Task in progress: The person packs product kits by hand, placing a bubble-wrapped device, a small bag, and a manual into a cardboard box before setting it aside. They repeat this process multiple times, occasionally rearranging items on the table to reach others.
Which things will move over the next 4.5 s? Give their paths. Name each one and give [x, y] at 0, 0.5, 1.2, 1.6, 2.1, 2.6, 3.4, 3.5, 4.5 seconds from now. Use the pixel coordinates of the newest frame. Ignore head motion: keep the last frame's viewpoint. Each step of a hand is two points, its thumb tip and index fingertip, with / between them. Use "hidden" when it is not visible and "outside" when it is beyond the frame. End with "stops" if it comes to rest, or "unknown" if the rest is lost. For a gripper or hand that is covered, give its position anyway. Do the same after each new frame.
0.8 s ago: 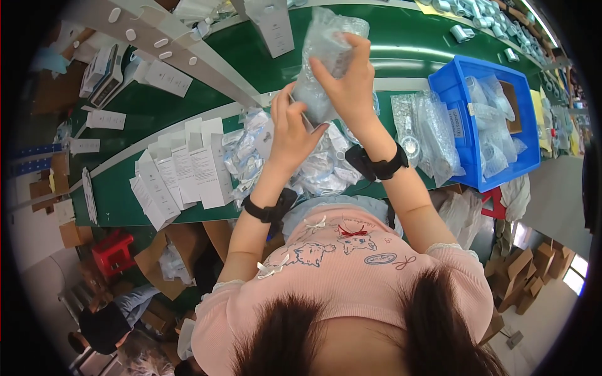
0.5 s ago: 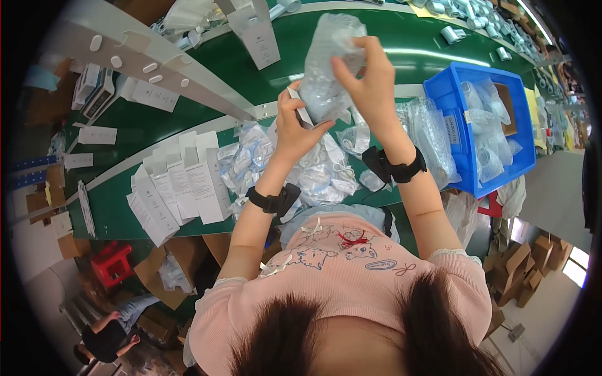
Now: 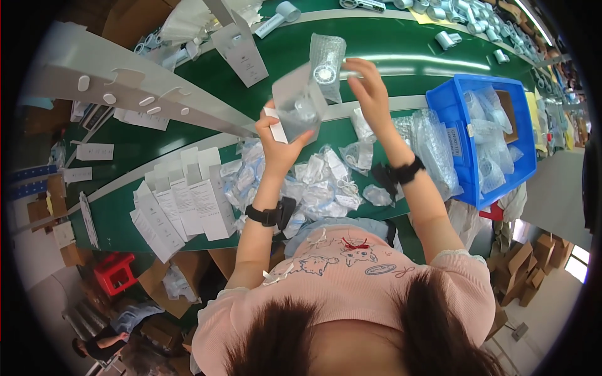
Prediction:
white cardboard box: [294, 108] [298, 120] [305, 117] [305, 115] [302, 115] [298, 109] [287, 49] stops
bubble-wrapped device: [301, 111] [305, 120] [310, 118] [310, 114] [306, 113] [302, 112] [291, 45] stops
bubble-wrapped handheld fan: [326, 66] [337, 77] [379, 156] [376, 161] stops
white cardboard box: [214, 197] [214, 197] [214, 197] [214, 197] [214, 197] [218, 191] [242, 192] [249, 186] [302, 119]
bubble-wrapped device: hidden hidden hidden hidden hidden [370, 74] [364, 76] [360, 75] [307, 125]
left hand: [313, 132]/[277, 119] [310, 146]/[279, 129] [309, 141]/[297, 121] [298, 126]/[290, 123] [292, 120]/[284, 120] [224, 191]/[202, 179] [252, 219]/[222, 186] [262, 216]/[233, 179] [314, 135]/[281, 123]
right hand: [337, 88]/[336, 68] [333, 80]/[338, 64] [371, 120]/[360, 100] [366, 119]/[366, 110] [314, 142]/[303, 134] [309, 131]/[305, 80] [350, 63]/[361, 44] [349, 64]/[360, 45] [333, 142]/[332, 127]

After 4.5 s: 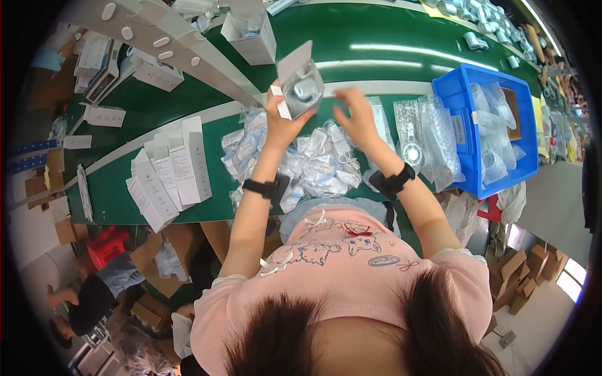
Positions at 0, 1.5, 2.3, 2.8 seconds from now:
white cardboard box: [299, 86] [292, 83] [311, 19] [308, 29]
bubble-wrapped device: [304, 91] hidden [313, 13] [309, 25]
white cardboard box: [193, 166] [193, 166] [215, 173] [211, 174]
bubble-wrapped device: hidden hidden [372, 39] [353, 50]
left hand: [311, 105]/[277, 89] [285, 87]/[276, 83] [212, 166]/[189, 154] [213, 196]/[190, 160]
right hand: [330, 113]/[330, 97] [302, 112]/[289, 96] [309, 33]/outside [347, 38]/[362, 29]

